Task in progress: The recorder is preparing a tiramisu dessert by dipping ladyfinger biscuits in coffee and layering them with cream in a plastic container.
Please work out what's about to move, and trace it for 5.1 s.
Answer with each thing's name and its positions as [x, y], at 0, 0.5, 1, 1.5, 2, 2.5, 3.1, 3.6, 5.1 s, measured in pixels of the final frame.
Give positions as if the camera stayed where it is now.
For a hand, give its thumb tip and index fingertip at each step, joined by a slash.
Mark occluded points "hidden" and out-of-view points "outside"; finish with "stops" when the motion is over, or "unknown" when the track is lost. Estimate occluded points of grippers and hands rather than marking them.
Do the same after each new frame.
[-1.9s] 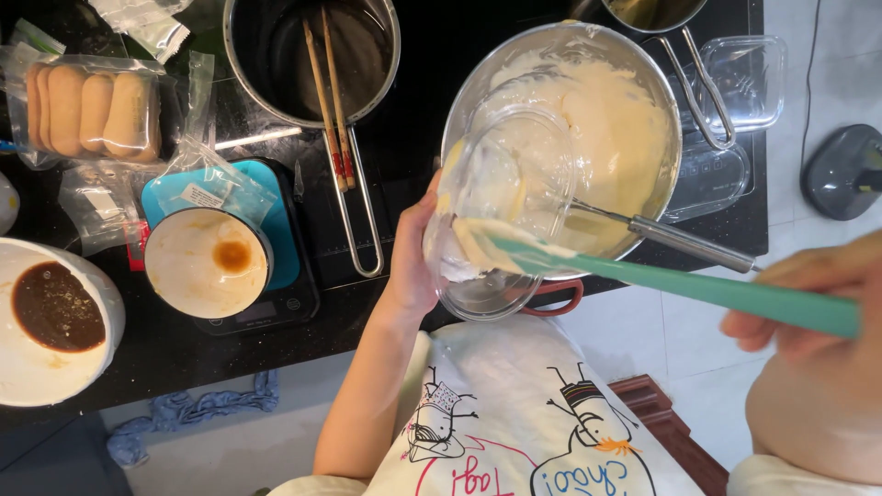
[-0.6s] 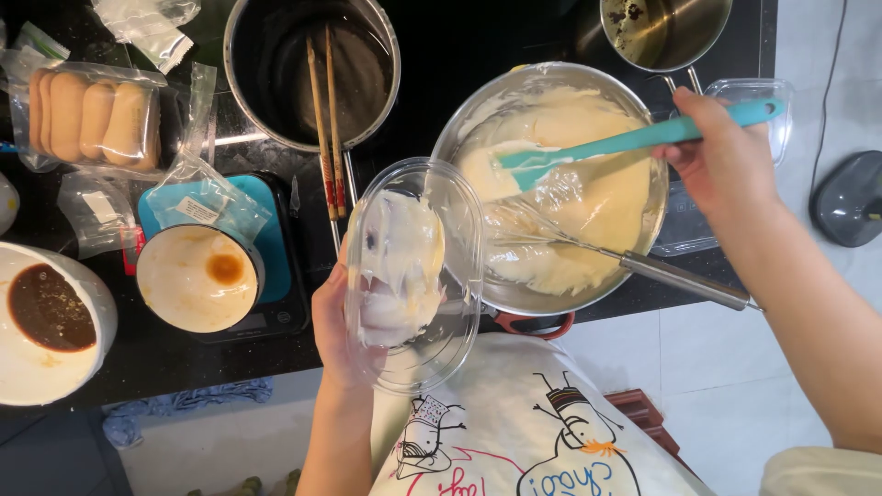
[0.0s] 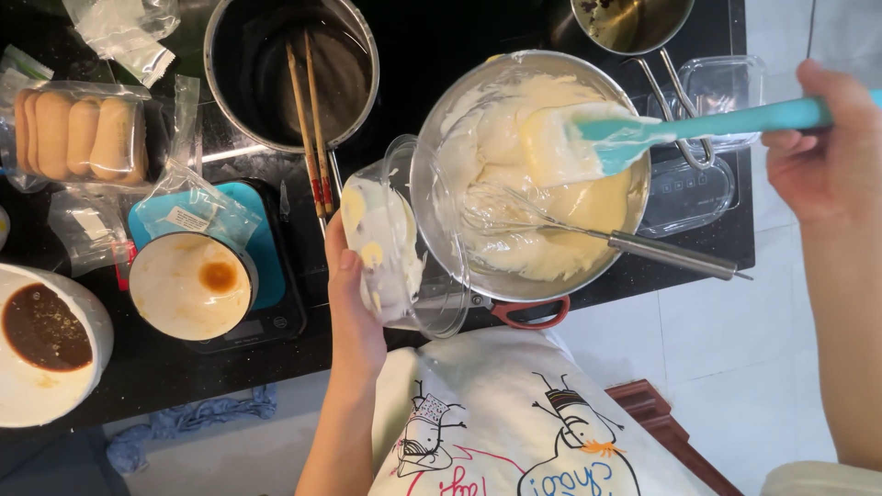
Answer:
clear plastic container with cream: [404, 240] [446, 197] [509, 204] [501, 212] [483, 208] [509, 259] [486, 253] [378, 259] [371, 394]
teal silicone spatula: [717, 124] [754, 124] [656, 264] [574, 318] [556, 356] [652, 245] [714, 200] [649, 338] [631, 238]
left hand: [346, 251]/[355, 201] [411, 207]/[409, 160] [444, 212]/[482, 180] [431, 212]/[473, 187] [412, 211]/[460, 186] [447, 216]/[498, 198] [421, 227]/[462, 229] [294, 259]/[325, 245] [302, 404]/[319, 400]
right hand: [815, 72]/[823, 96] outside [805, 406]/[811, 385] [609, 402]/[670, 418] [648, 459]/[674, 423] [791, 182]/[798, 215] [860, 174]/[862, 200] [690, 350]/[709, 362] [456, 397]/[457, 386]

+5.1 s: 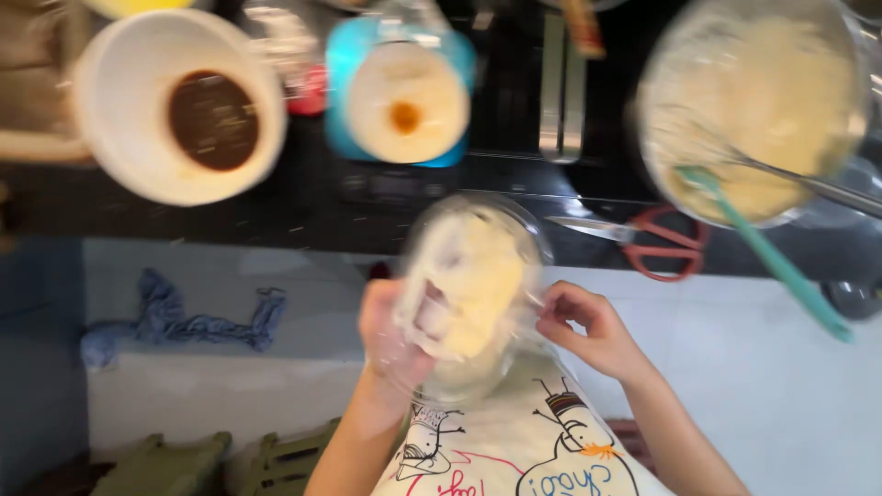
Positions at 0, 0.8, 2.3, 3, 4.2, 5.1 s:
clear plastic container with cream: [466, 296] [305, 260] [250, 153] [243, 146] [158, 139] [166, 176]
pair of wooden chopsticks: [582, 25] [582, 25] outside outside hidden outside
left hand: [391, 285]/[412, 286] [237, 254]/[262, 250] [178, 114]/[214, 108] [165, 109]/[202, 94] [69, 95]/[130, 63] [142, 159]/[121, 149]
right hand: [537, 332]/[541, 321] [594, 84]/[683, 34] outside outside unknown

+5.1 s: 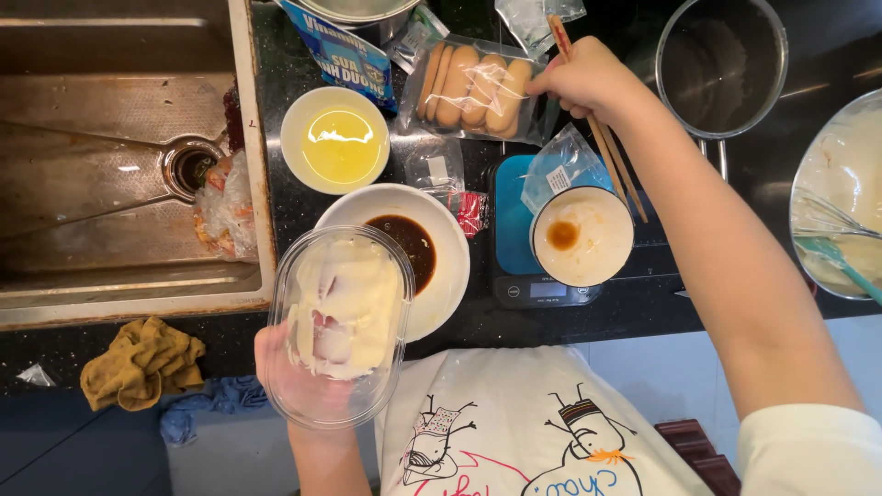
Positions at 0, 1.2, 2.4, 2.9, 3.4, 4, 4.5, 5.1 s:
clear plastic container with cream: [338, 325] [474, 129] [498, 117] stops
pair of wooden chopsticks: [599, 124] [874, 283] [683, 424] [657, 437] outside outside [682, 352] [599, 256]
clear bag of ladyfinger biscuits: [475, 91] [702, 272] [622, 380] [602, 434] [591, 482] [648, 488] [512, 423] [506, 398]
left hand: [339, 328]/[313, 318] [440, 90]/[448, 98] [607, 346]/[612, 348] [603, 417]/[596, 376] [584, 475]/[604, 475] [574, 442]/[576, 348] [475, 418]/[511, 369] [470, 394]/[503, 347]
right hand: [530, 87]/[549, 83] [769, 287]/[771, 274] [640, 438]/[636, 409] [613, 415]/[617, 400] [616, 472]/[617, 463] outside [650, 395]/[641, 349] [560, 271]/[563, 234]

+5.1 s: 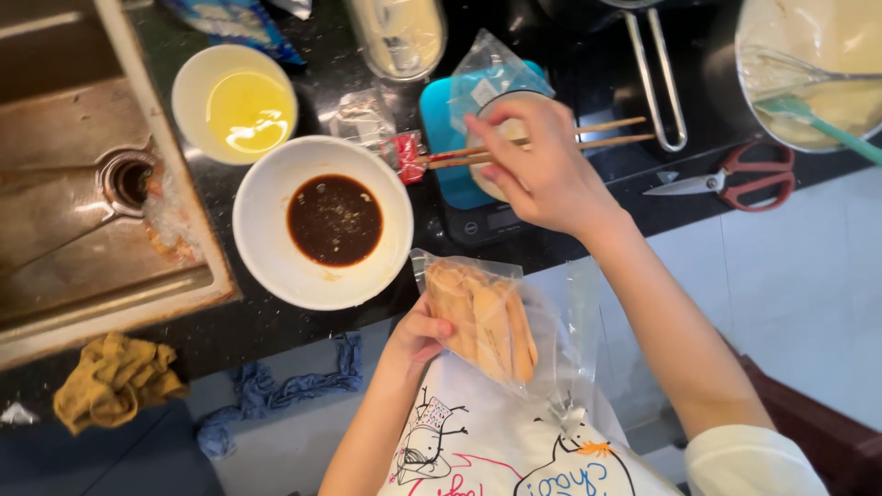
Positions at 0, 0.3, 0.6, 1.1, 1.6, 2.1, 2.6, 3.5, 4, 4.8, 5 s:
clear bag of ladyfinger biscuits: [482, 324] [519, 321] [574, 320] [657, 266] [622, 260] [636, 255] [646, 252] [621, 236] [609, 243] [629, 248] [633, 246]
red-handled scissors: [722, 180] [722, 180] [722, 180] [742, 206] [824, 282] [835, 304] [830, 298] outside [824, 315] [804, 264] [792, 265]
left hand: [446, 330]/[475, 278] [482, 335]/[501, 275] [531, 325]/[549, 258] [623, 283]/[600, 220] [588, 271]/[568, 218] [596, 255]/[592, 205] [607, 255]/[610, 201] [583, 236]/[581, 188] [572, 245]/[568, 196] [590, 248]/[591, 202] [591, 246]/[592, 197]
right hand: [492, 171]/[474, 124] [740, 213]/[728, 196] [761, 202]/[761, 172] [756, 246]/[753, 207] [809, 288]/[760, 301] [810, 319]/[781, 330] [811, 316]/[783, 338] outside/[806, 320] [821, 344]/[785, 339] [805, 332]/[764, 273] [805, 343]/[763, 282]

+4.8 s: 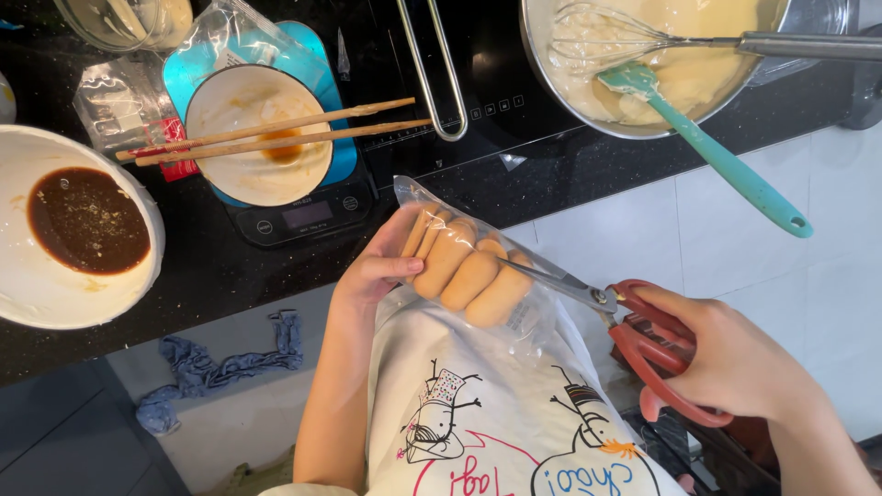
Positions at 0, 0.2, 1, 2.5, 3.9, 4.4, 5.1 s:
clear bag of ladyfinger biscuits: [469, 266] [472, 264] [471, 232] [485, 220] [506, 201] [468, 227] [469, 242]
red-handled scissors: [611, 302] [614, 297] [612, 321] [597, 298] [630, 252] [613, 197] [591, 158]
left hand: [416, 268]/[437, 211] [413, 267]/[437, 207] [476, 261]/[426, 188] [488, 237]/[459, 183] [511, 218]/[477, 155] [464, 244]/[441, 191] [466, 262]/[452, 199]
right hand: [637, 370]/[616, 296] [646, 379]/[624, 304] [628, 330]/[600, 338] [595, 371]/[586, 311] [636, 301]/[607, 265] [609, 242]/[632, 211] [582, 176]/[620, 149]

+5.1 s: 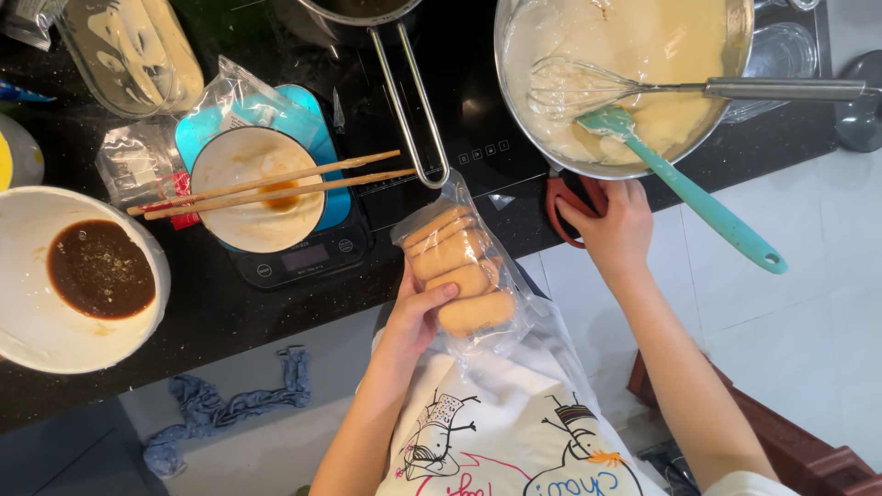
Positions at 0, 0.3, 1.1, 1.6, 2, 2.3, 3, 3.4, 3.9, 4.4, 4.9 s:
clear bag of ladyfinger biscuits: [458, 270] [468, 271] [479, 272] [476, 276] [487, 263] [474, 229] [459, 237] [461, 223] [466, 204] [461, 174] [454, 178]
left hand: [455, 290]/[440, 229] [467, 289]/[447, 227] [494, 347]/[496, 328] [409, 298]/[413, 306] [359, 293]/[363, 294] [387, 271]/[372, 269] [432, 244]/[426, 234] [404, 223]/[400, 229] [373, 215]/[370, 222] [381, 219]/[365, 209] [455, 257]/[467, 233]
right hand: [564, 202]/[596, 175] [567, 250]/[572, 223] [530, 295]/[522, 305] [550, 281]/[548, 289] [558, 264]/[554, 270] [543, 240]/[535, 240] [497, 216]/[493, 215] [504, 199]/[502, 212] [518, 180]/[518, 198] [523, 157]/[510, 167] [509, 171]/[509, 157]

